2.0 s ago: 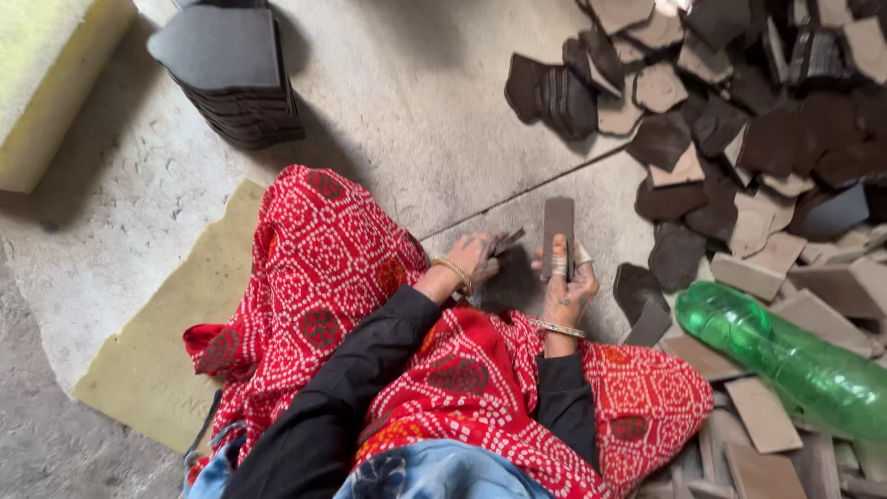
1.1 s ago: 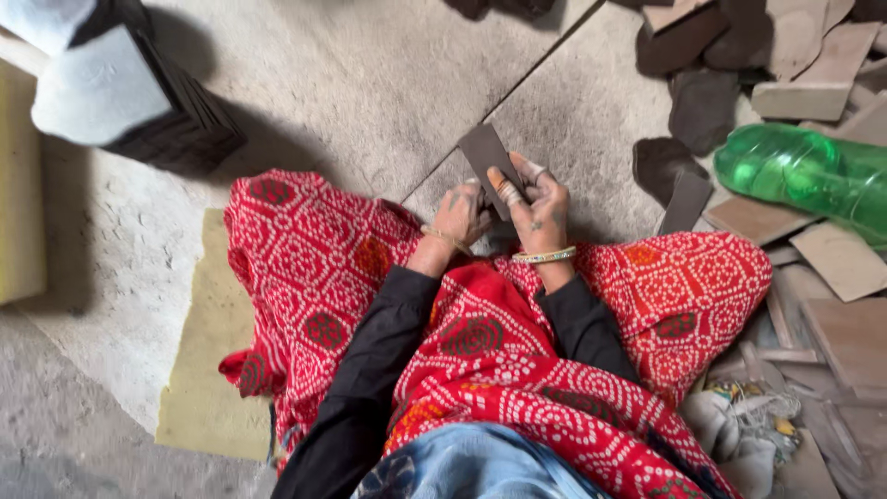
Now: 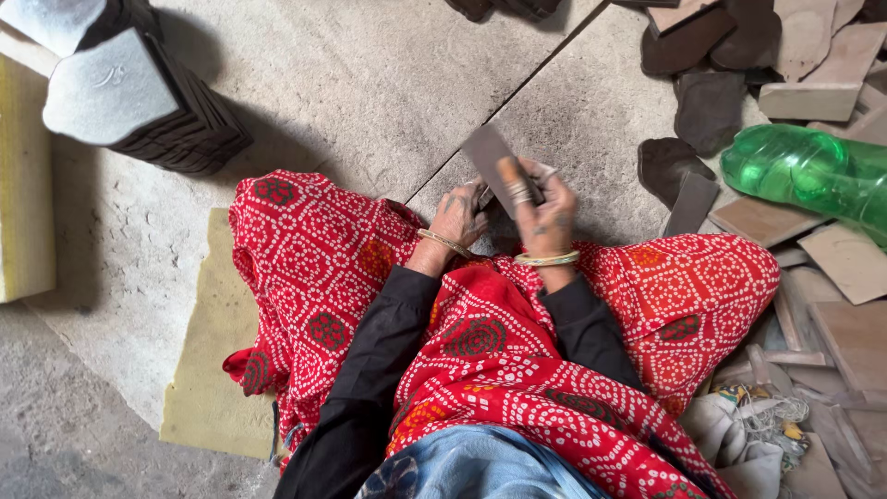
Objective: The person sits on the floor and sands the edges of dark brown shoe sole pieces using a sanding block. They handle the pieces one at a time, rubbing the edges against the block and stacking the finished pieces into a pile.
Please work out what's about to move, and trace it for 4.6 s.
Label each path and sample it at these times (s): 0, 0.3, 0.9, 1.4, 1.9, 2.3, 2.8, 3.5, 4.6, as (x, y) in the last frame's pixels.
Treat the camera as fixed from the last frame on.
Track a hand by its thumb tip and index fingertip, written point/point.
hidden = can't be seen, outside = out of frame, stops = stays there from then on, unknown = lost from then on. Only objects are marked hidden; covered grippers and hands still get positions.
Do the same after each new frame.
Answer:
flat rectangular sanding block: (496, 164) (503, 151) (486, 154) (480, 151) (486, 150) (477, 153) (481, 152) (468, 153) (478, 173)
left hand: (482, 214)/(487, 170) (488, 221)/(490, 177) (487, 218)/(485, 176) (478, 218)/(488, 170) (486, 219)/(490, 179) (492, 215)/(491, 190) (488, 215)/(492, 181) (480, 219)/(491, 180) (491, 225)/(493, 197)
right hand: (505, 178)/(515, 165) (500, 162)/(514, 157) (496, 163)/(505, 158) (484, 153)/(493, 153) (496, 143)/(496, 147) (489, 151)/(491, 152) (491, 148)/(491, 156) (483, 152)/(483, 144) (491, 177)/(495, 170)

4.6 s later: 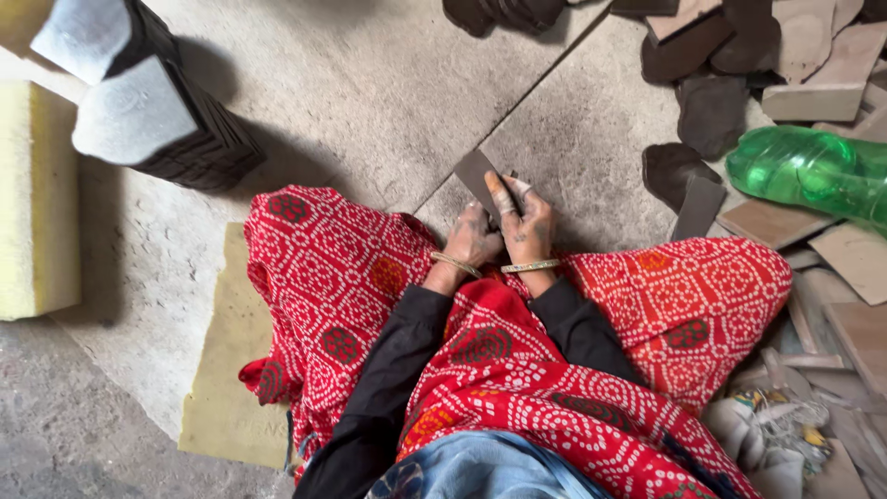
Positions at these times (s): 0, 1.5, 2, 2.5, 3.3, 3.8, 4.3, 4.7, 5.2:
flat rectangular sanding block: (484, 183) (532, 148) (492, 161) (533, 150) (505, 180) (497, 203) (527, 175) (518, 164) (521, 153)
dark brown sole piece: (492, 220) (494, 195) (498, 209) (491, 193) (495, 204) (499, 187) (496, 191) (495, 195) (501, 197)
left hand: (498, 234)/(500, 205) (487, 230)/(493, 180) (490, 231)/(494, 180) (489, 226)/(492, 175) (488, 222)/(495, 179) (482, 225)/(489, 205) (482, 224)/(494, 176) stops
right hand: (496, 186)/(501, 180) (550, 165)/(551, 160) (502, 160)/(515, 152) (543, 148)/(552, 143) (533, 205)/(509, 174) (527, 212)/(499, 182) (527, 183)/(523, 158) (511, 173)/(518, 152) (514, 167)/(517, 154)

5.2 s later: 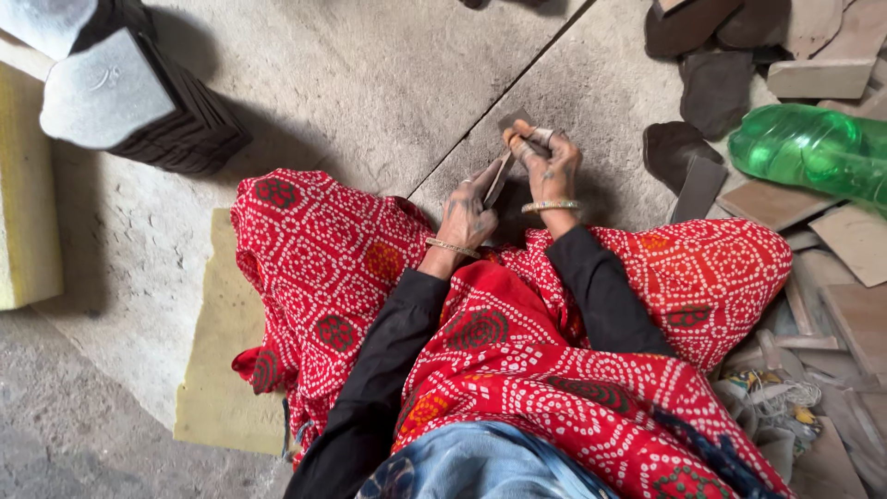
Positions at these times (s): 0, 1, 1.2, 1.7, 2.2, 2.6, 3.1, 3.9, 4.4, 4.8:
flat rectangular sanding block: (518, 133) (503, 151) (489, 178) (499, 145) (487, 180) (498, 182) (505, 166) (504, 164) (478, 162) (460, 173)
dark brown sole piece: (498, 179) (483, 180) (497, 168) (474, 178) (473, 190) (480, 176) (486, 184) (485, 176) (464, 143) (466, 155)
left hand: (481, 211)/(496, 160) (474, 205)/(486, 165) (482, 202)/(480, 198) (465, 206)/(477, 164) (492, 182)/(497, 156) (496, 186)/(502, 145) (482, 206)/(513, 158) (486, 201)/(502, 152) (389, 135)/(468, 116) (401, 143)/(474, 125)
right hand: (511, 148)/(514, 134) (498, 164)/(496, 155) (484, 187)/(478, 176) (494, 146)/(498, 135) (478, 169)/(477, 158) (481, 204)/(492, 156) (517, 199)/(515, 200) (529, 196)/(519, 172) (473, 190)/(496, 141) (449, 196)/(455, 141)

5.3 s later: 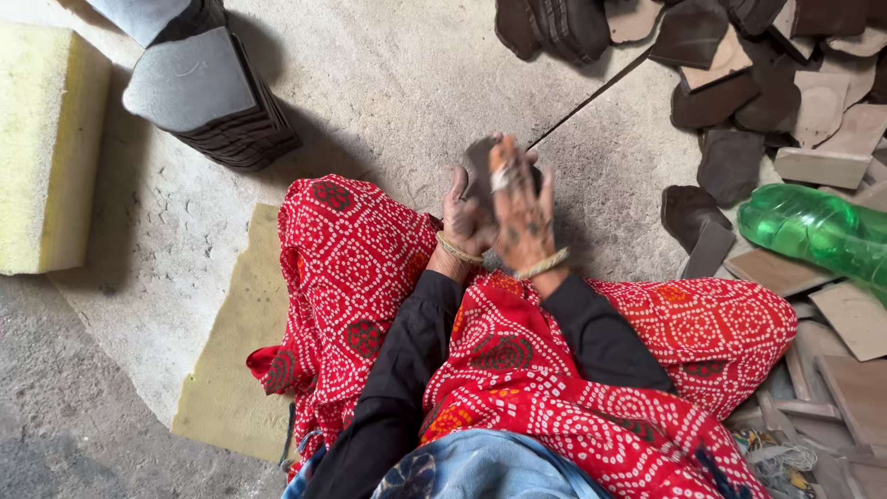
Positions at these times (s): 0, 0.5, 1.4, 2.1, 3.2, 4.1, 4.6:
flat rectangular sanding block: (488, 169) (465, 195) (471, 149) (449, 180) (493, 156) (431, 148) (462, 155)
dark brown sole piece: (499, 177) (501, 188) (520, 176) (510, 179) (471, 182) (476, 178) (376, 73)
left hand: (450, 163)/(501, 142) (442, 185)/(484, 142) (454, 172)/(495, 146) (434, 154)/(488, 122) (405, 157)/(486, 121) (436, 155)/(447, 106) (389, 147)/(415, 124)
right hand: (485, 211)/(492, 152) (493, 227)/(478, 163) (442, 209)/(480, 141) (444, 233)/(457, 162) (485, 196)/(498, 141) (491, 165)/(476, 149) (388, 123)/(402, 4)

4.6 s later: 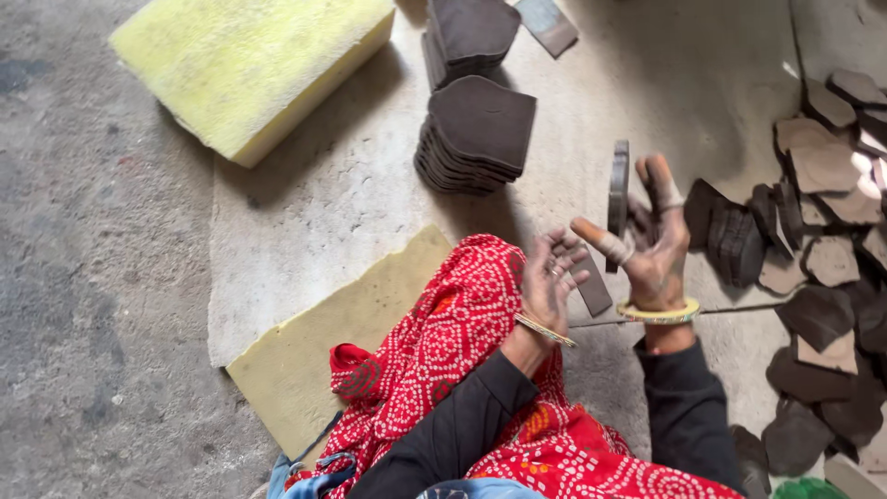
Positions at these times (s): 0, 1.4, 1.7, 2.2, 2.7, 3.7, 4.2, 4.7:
flat rectangular sanding block: (590, 284) (594, 296) (593, 294) (579, 273) (569, 294) (596, 338) (607, 337) (596, 338)
dark brown sole piece: (618, 205) (486, 118) stops
left hand: (537, 237)/(564, 232) (565, 247)/(595, 252) (564, 246)/(590, 249) (591, 257)/(599, 276) (531, 199)/(511, 173) (534, 211)/(501, 179) (546, 333)/(543, 318) (546, 362)/(543, 349)
right hand: (581, 236)/(652, 161) (480, 189)/(493, 69) (477, 186)/(494, 65) (589, 288)/(612, 263) (566, 299)/(589, 283) (599, 346)/(606, 338) (616, 335)/(620, 330) (604, 337)/(614, 330)

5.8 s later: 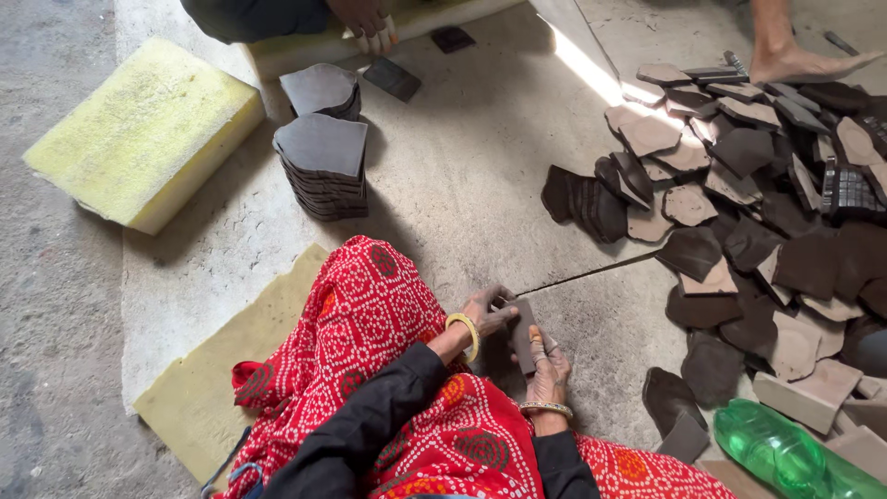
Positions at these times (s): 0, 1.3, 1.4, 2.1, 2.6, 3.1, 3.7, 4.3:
flat rectangular sanding block: (524, 334) (526, 344) (527, 346) (525, 333) (510, 364) (453, 316) (490, 330) (532, 362)
dark brown sole piece: hidden hidden hidden hidden (604, 176) (581, 188) (563, 217) (511, 308)
left hand: (522, 308)/(512, 293) (518, 315)/(515, 292) (512, 310)/(511, 293) (515, 277)/(518, 271) (613, 182)/(624, 161) (572, 202)/(584, 160) (549, 222)/(556, 203) (488, 326)/(479, 311)
right hand: (536, 334)/(535, 327) (539, 342)/(548, 338) (535, 348)/(545, 343) (535, 341)/(534, 333) (499, 356)/(496, 349) (457, 333)/(465, 321) (489, 321)/(485, 318) (531, 361)/(531, 355)

